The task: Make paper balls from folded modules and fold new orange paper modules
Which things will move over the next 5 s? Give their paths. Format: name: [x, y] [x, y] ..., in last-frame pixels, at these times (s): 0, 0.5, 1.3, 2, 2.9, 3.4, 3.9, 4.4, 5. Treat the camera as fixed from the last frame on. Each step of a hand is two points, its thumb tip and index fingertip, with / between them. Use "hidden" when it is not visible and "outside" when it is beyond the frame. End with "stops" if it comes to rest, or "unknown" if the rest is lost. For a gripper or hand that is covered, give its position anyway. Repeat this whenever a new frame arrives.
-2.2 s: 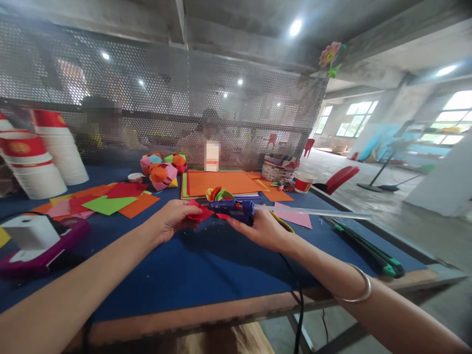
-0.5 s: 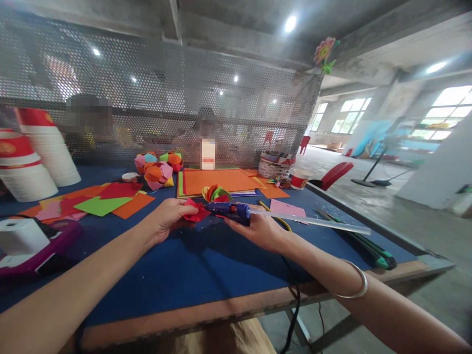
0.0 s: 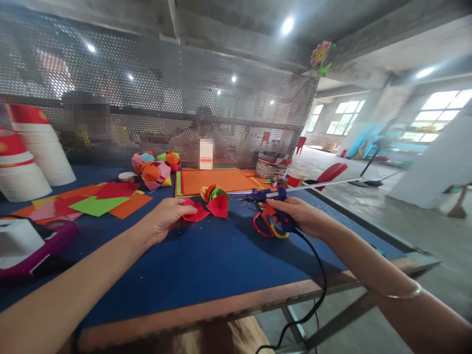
blue hot glue gun: [271, 200] [283, 213] [287, 217] stops
red folded paper module: [194, 211] [196, 214] [202, 222] [203, 225] [202, 223] [205, 228] [206, 230] [207, 219] [207, 223]
left hand: [203, 212]/[201, 210] [206, 214]/[202, 212] [214, 222]/[210, 220] [212, 225]/[211, 225] [212, 221]/[210, 221] [213, 219]/[211, 222] [209, 219]/[207, 225] [203, 209]/[201, 209] [211, 220]/[213, 220]
right hand: [260, 201]/[265, 212] [278, 209]/[293, 226] [208, 214]/[211, 220] [211, 219]/[213, 222] [211, 219]/[220, 227] [215, 224]/[216, 228] [214, 223]/[217, 228] [211, 220]/[222, 229] [214, 223]/[217, 230]

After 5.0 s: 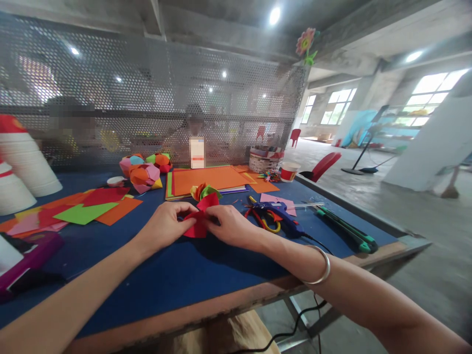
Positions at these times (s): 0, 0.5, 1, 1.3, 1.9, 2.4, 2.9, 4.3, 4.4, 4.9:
blue hot glue gun: [277, 211] [277, 211] [277, 211] [277, 211] [277, 211] [282, 210] [303, 194] [324, 200] stops
red folded paper module: [196, 223] [197, 214] [196, 216] [194, 216] [192, 215] [188, 210] [188, 211] [179, 206] stops
left hand: [199, 220]/[202, 219] [200, 197]/[197, 204] [208, 219]/[210, 209] [190, 195]/[205, 206] [192, 199]/[207, 212] [190, 196]/[202, 210] [190, 195]/[201, 211] [179, 190]/[193, 203] stops
right hand: [204, 222]/[207, 229] [209, 212]/[211, 215] [204, 216]/[211, 223] [203, 214]/[208, 219] [207, 211]/[204, 218] [278, 216]/[284, 212] [308, 201]/[305, 202] [217, 192]/[213, 191] [212, 192]/[212, 190] [221, 200]/[211, 195]

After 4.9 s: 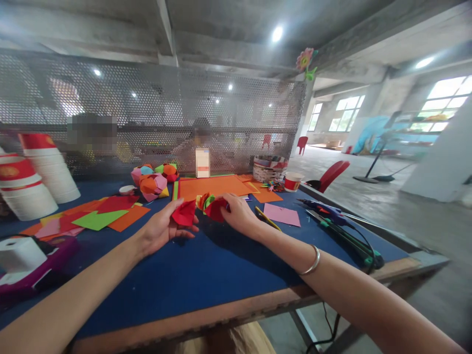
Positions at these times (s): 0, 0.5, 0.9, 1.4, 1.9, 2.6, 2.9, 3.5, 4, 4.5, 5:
red folded paper module: [184, 213] [186, 213] [188, 214] [193, 214] [193, 215] [196, 221] [197, 220] [194, 220] [193, 220] [182, 225] [186, 220]
red folded paper module: [216, 209] [210, 217] [214, 228] stops
green folded paper module: [209, 204] [209, 203] [211, 207] [212, 206] [213, 206] [212, 210] [212, 208] [209, 209] [207, 214] [201, 214] [207, 216]
left hand: [183, 203]/[196, 210] [184, 201]/[195, 210] [192, 203]/[197, 211] [206, 217]/[201, 208] [209, 223]/[204, 209] [212, 227]/[204, 212] [212, 225]/[203, 210] [212, 223]/[202, 207] [210, 221]/[203, 207] [199, 216]/[194, 206] [206, 219]/[197, 210]
right hand: [224, 209]/[215, 205] [217, 205]/[214, 210] [224, 202]/[218, 196] [225, 204]/[220, 201] [222, 207]/[209, 199] [221, 207]/[205, 201] [220, 207]/[205, 198] [214, 211]/[202, 201] [212, 216]/[199, 204] [207, 225]/[190, 204] [206, 202]/[204, 196]

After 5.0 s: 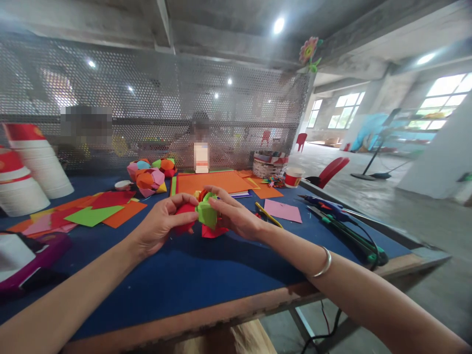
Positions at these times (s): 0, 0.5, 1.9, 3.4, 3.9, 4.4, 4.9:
red folded paper module: [184, 215] [186, 214] [191, 214] [193, 221] [182, 218] [177, 207] [181, 208]
green folded paper module: [206, 211] [207, 212] [207, 210] [204, 207] [190, 197] [181, 188] [183, 190]
orange folded paper module: hidden hidden hidden hidden hidden [214, 190] [205, 199]
left hand: [206, 215]/[196, 206] [207, 212]/[193, 203] [202, 214]/[198, 202] [209, 213]/[205, 204] [199, 211]/[197, 205] [177, 196]/[182, 196] [182, 196]/[182, 199]
right hand: [205, 197]/[203, 191] [200, 210]/[194, 198] [202, 212]/[191, 200] [205, 208]/[199, 200] [215, 187]/[206, 186] [212, 191]/[208, 189] [218, 195]/[214, 195]

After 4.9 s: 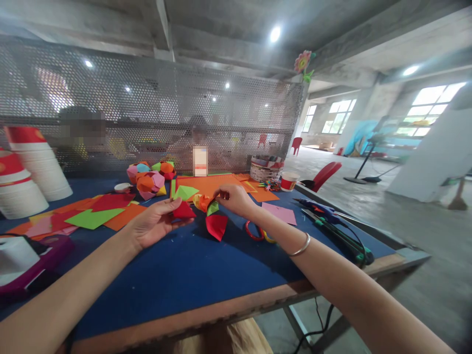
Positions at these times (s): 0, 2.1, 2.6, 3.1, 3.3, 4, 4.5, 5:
green folded paper module: [185, 194] [185, 189] [189, 197] [191, 200] [191, 201] [192, 201] [190, 194] [186, 194]
green folded paper module: [212, 207] [196, 245] stops
orange folded paper module: [205, 203] hidden [212, 201] [211, 201] [211, 202] [208, 207] [204, 204] [196, 208]
left hand: [185, 200]/[184, 202] [187, 200]/[187, 192] [191, 208]/[193, 201] [194, 212]/[195, 204] [195, 214]/[196, 206] [195, 214]/[197, 205] [188, 205]/[189, 190] [180, 192]/[187, 192]

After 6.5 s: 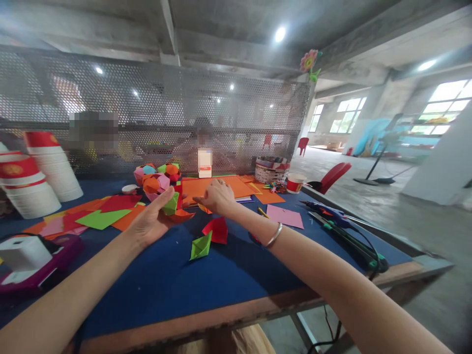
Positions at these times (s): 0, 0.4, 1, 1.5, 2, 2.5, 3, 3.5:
red folded paper module: [178, 192] [179, 195] [182, 196] [183, 198] stops
green folded paper module: [170, 204] [171, 207] [175, 210] [178, 213] [180, 214] [182, 216] stops
orange folded paper module: [181, 216] [182, 217] [184, 220] [186, 223] [186, 226] [188, 227] stops
left hand: [175, 190]/[185, 188] [177, 189]/[184, 192] [180, 193]/[183, 194] [189, 195]/[186, 194] [192, 196]/[188, 194] stops
right hand: [195, 198]/[204, 199] [201, 201]/[205, 205] [203, 198]/[209, 205] [201, 200]/[208, 209] [201, 204]/[207, 209] [211, 205]/[209, 205] [201, 203]/[204, 205] [202, 198]/[205, 197]

